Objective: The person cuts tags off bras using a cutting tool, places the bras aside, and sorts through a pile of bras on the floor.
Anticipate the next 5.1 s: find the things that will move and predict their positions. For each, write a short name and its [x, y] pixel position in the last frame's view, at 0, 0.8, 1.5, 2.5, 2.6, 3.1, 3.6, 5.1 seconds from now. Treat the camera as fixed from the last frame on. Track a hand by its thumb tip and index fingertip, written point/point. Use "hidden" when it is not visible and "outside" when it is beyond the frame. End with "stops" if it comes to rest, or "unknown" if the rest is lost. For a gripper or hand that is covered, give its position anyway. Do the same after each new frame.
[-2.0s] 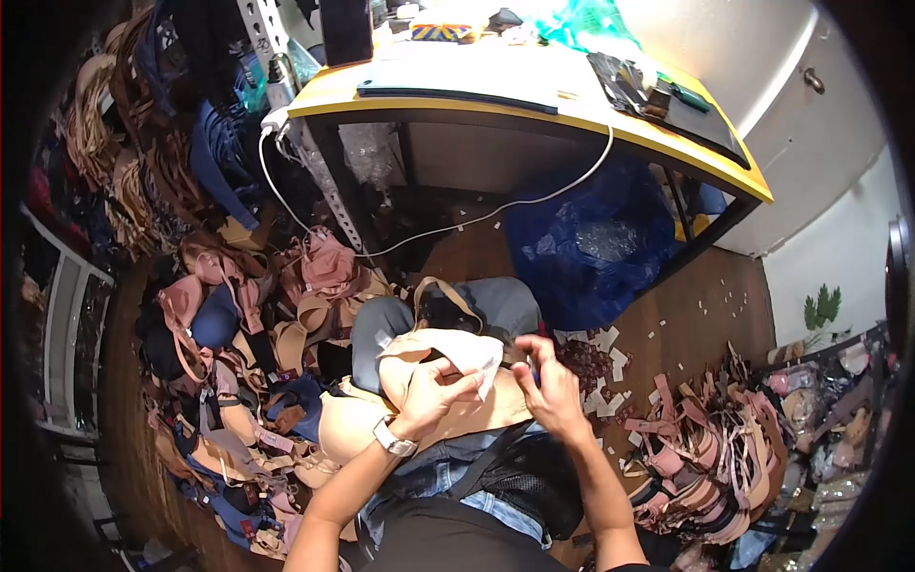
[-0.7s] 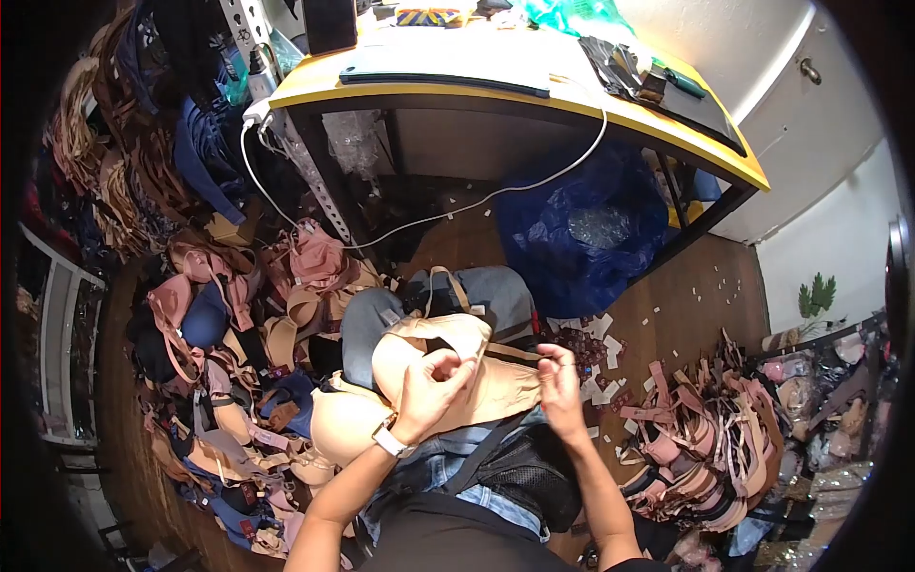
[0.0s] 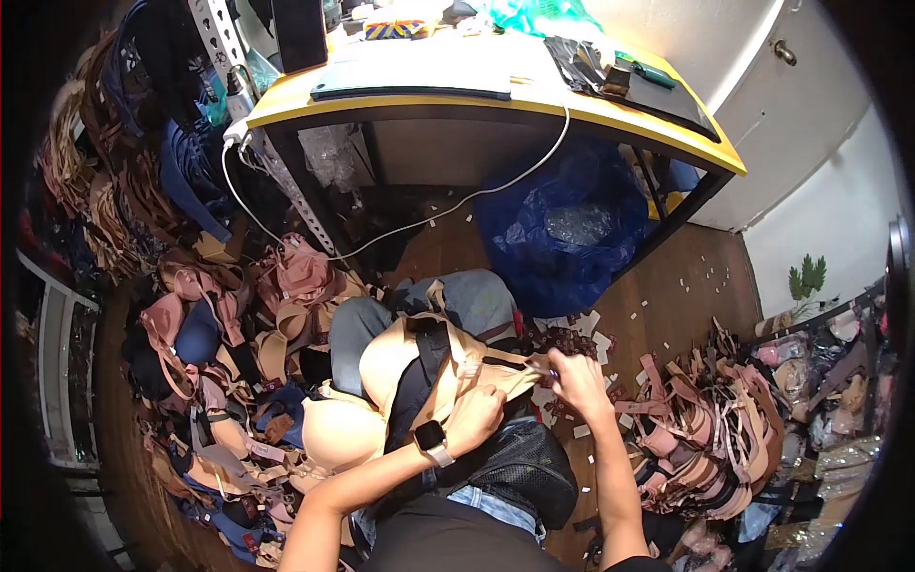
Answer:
small thread snips: [543, 372] [466, 367] [462, 363] [578, 363] [579, 354] [587, 327] hidden [463, 372]
stack of beige, black and brown bras: [406, 386] [381, 380] [381, 381] [406, 384] [404, 383] [402, 384] [402, 383] [379, 383]
left hand: [496, 407]/[497, 400] [446, 369]/[446, 352] [450, 372]/[444, 349] [499, 413]/[498, 399] [497, 413]/[497, 400] [495, 423]/[494, 416] [493, 417]/[493, 409] [449, 373]/[444, 366]
right hand: [558, 378]/[545, 355] [465, 373]/[475, 356] [466, 371]/[474, 357] [552, 368]/[563, 375] [556, 353]/[565, 361] [571, 311]/[575, 316] [513, 368]/[538, 374] [465, 380]/[472, 356]

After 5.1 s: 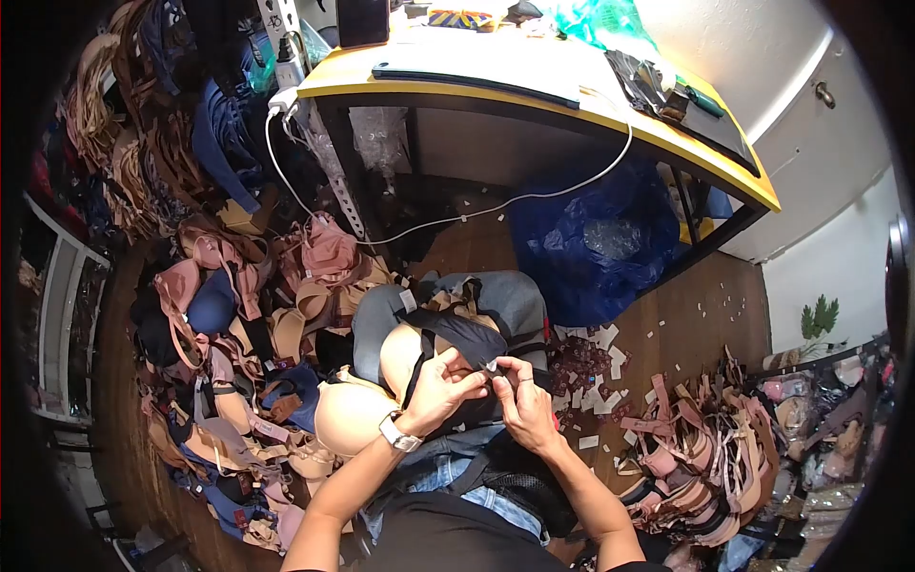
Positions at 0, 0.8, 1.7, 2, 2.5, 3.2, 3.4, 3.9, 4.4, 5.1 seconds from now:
small thread snips: [496, 373] hidden [494, 371] [494, 371] [491, 349] [487, 315] [486, 304] [490, 367] [486, 366] [526, 190]
stack of beige, black and brown bras: [409, 376] [426, 379] [413, 373] [411, 373] [413, 374] [432, 378] [415, 376] [407, 370] stops
left hand: [482, 374]/[478, 365] [508, 414]/[518, 391] [480, 368]/[471, 365] [479, 370]/[475, 361] [483, 374]/[475, 372] [512, 402]/[512, 395] [489, 381]/[482, 381] [473, 362]/[476, 357] [471, 363]/[474, 358] [468, 372]/[466, 360]
right hand: [497, 381]/[506, 358] [551, 406]/[554, 389] [502, 381]/[509, 362] [495, 377]/[504, 358] [554, 359]/[558, 350] [544, 306]/[548, 308] [487, 321]/[499, 291] [490, 372]/[496, 355] [486, 373]/[496, 358] [525, 349]/[533, 334]

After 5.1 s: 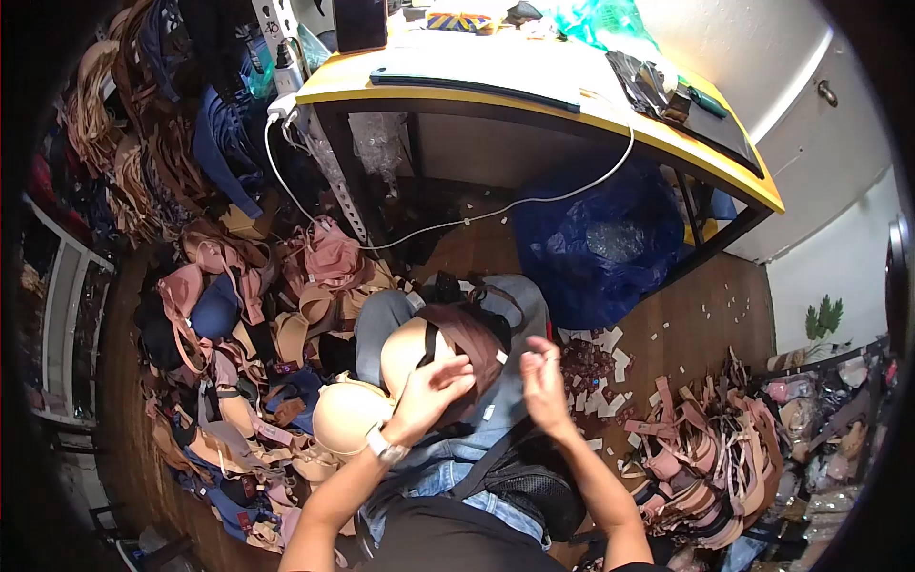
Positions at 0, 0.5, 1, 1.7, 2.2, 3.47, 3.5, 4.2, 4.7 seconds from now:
small thread snips: [527, 195] [547, 67] [537, 60] hidden hidden hidden hidden hidden hidden
stack of beige, black and brown bras: [410, 375] [409, 388] [408, 390] [415, 404] [645, 462] hidden hidden hidden hidden
blue bra: [293, 398] [293, 398] [293, 398] hidden hidden hidden hidden [315, 393] [303, 423]
left hand: [469, 379]/[468, 366] [405, 431]/[446, 442] [373, 434]/[423, 425] [376, 481]/[417, 417] [570, 537]/[609, 406] [372, 385]/[360, 355] [372, 390]/[357, 360] [303, 400]/[310, 426] [312, 444]/[307, 449]
right hand: [527, 355]/[535, 339] [534, 78]/[546, 58] [391, 393]/[391, 380] [380, 461]/[394, 410] outside/[682, 526] [723, 387]/[722, 367] [697, 367]/[697, 343] [351, 379]/[353, 361] [327, 393]/[326, 377]

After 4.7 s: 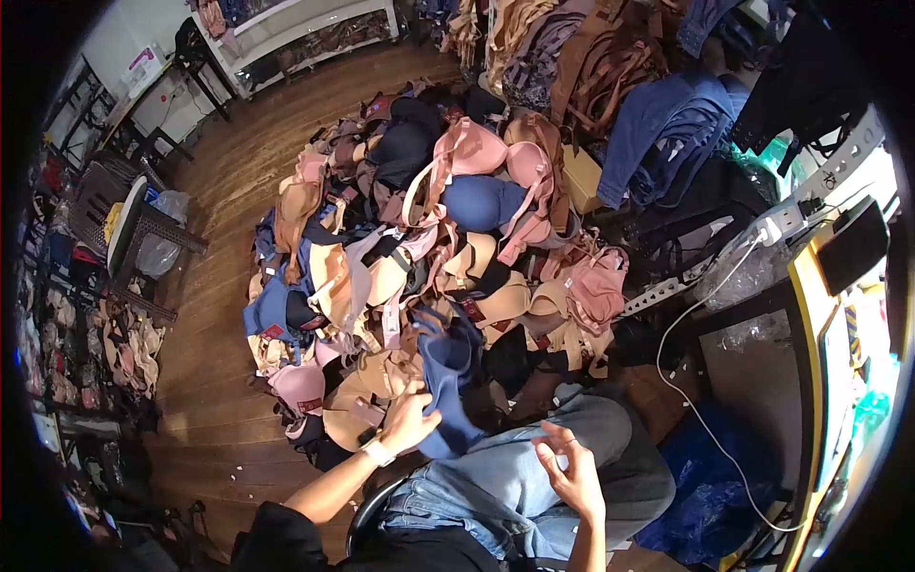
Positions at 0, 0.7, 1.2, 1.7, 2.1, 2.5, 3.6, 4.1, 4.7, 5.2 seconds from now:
blue bra: [448, 386] [569, 450] [567, 466] [606, 425] [570, 409] [575, 439] [570, 459] [601, 452] [612, 444] [594, 486]
beige bra: [503, 299] [531, 297] [549, 296] [530, 320] [523, 360] [517, 417] hidden hidden hidden hidden
mauve bra: hidden hidden hidden [549, 286] [549, 286] [541, 303] [510, 376] [552, 415] [557, 403] [511, 452]
beige bra: hidden hidden hidden hidden hidden hidden [509, 296] [506, 306] [524, 335] [465, 345]
left hand: [437, 414]/[426, 408] [537, 414]/[521, 396] [533, 307]/[530, 298] [498, 315]/[498, 302] [539, 421]/[560, 401] [521, 318]/[524, 289] [581, 420]/[565, 425] [529, 306]/[525, 294] [494, 350]/[485, 343] [451, 369]/[453, 337]
right hand: [538, 447]/[545, 427] [536, 478]/[522, 432] [542, 505]/[539, 497] [572, 465]/[577, 452] [556, 439]/[544, 443] [587, 457]/[571, 451] [558, 496]/[557, 487] [569, 500]/[562, 503] [584, 485]/[581, 478] [575, 505]/[583, 485]

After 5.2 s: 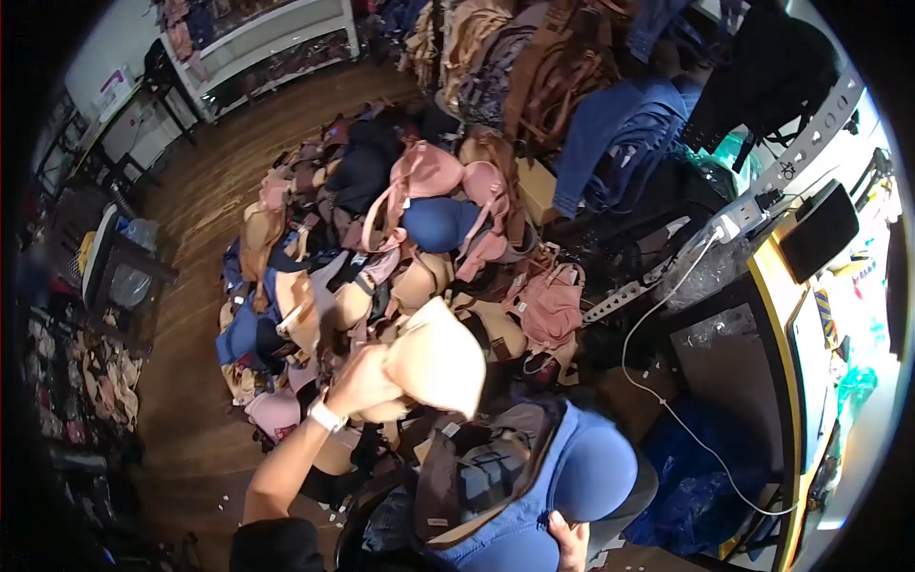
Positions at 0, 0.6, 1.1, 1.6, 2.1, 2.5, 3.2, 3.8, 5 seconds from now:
blue bra: [558, 493] [556, 452] [601, 503] [624, 508] [601, 518] [559, 497] [606, 477] [678, 538] [540, 523]
beige bra: [426, 365] [455, 423] [506, 471] [493, 494] [460, 499] [437, 495] hidden hidden hidden
beige bra: [335, 431] [335, 431] [335, 431] [335, 434] [338, 442] [357, 417] [491, 435] [563, 530] hidden
left hand: [414, 389]/[413, 358] [514, 482]/[527, 445] [542, 489]/[549, 465] [333, 438]/[329, 428] [316, 446]/[315, 429] [354, 401]/[362, 396] [521, 488]/[549, 469] [570, 545]/[641, 502] [573, 558]/[589, 538]
right hand: [549, 511]/[557, 491] [557, 486]/[562, 464] [606, 517]/[592, 521] [595, 553]/[589, 529] [508, 532]/[508, 521] [473, 482]/[477, 487] [538, 501]/[543, 496] outside/[627, 561] [576, 561]/[602, 551]

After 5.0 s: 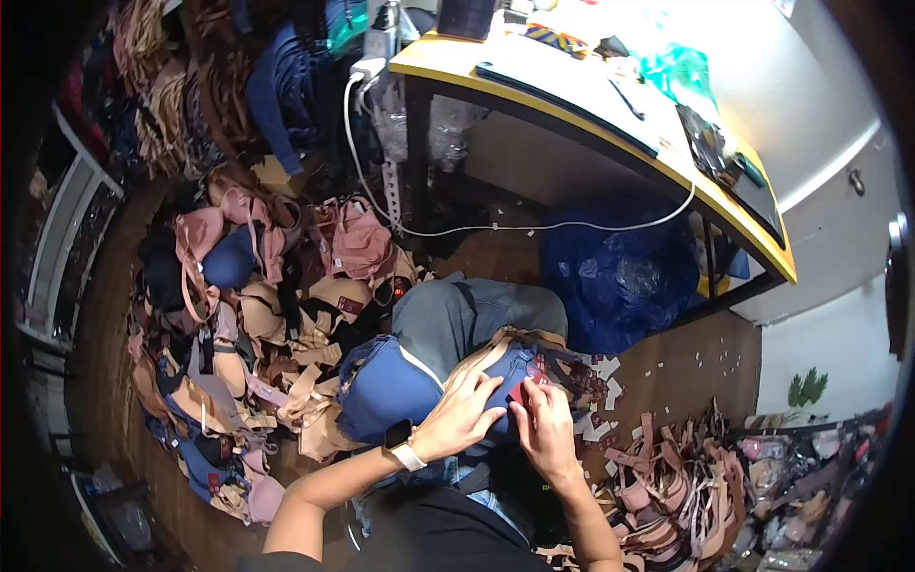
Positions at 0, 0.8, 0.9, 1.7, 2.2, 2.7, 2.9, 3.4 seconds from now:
blue bra: [436, 400] [443, 402] [443, 401] [433, 422] [436, 423] [444, 429] [441, 431] [435, 430]
left hand: [503, 408]/[499, 380] [462, 435]/[432, 411] [456, 418]/[428, 397] [496, 387]/[494, 375] [513, 395]/[521, 385] [501, 385]/[498, 369] [499, 392]/[504, 381] [500, 393]/[502, 385]
right hand: [513, 409]/[526, 382] [499, 389]/[519, 361] [506, 391]/[520, 365] [490, 360]/[512, 339] [525, 386]/[527, 370] [503, 363]/[504, 342] [500, 391]/[508, 360] [493, 350]/[496, 340]

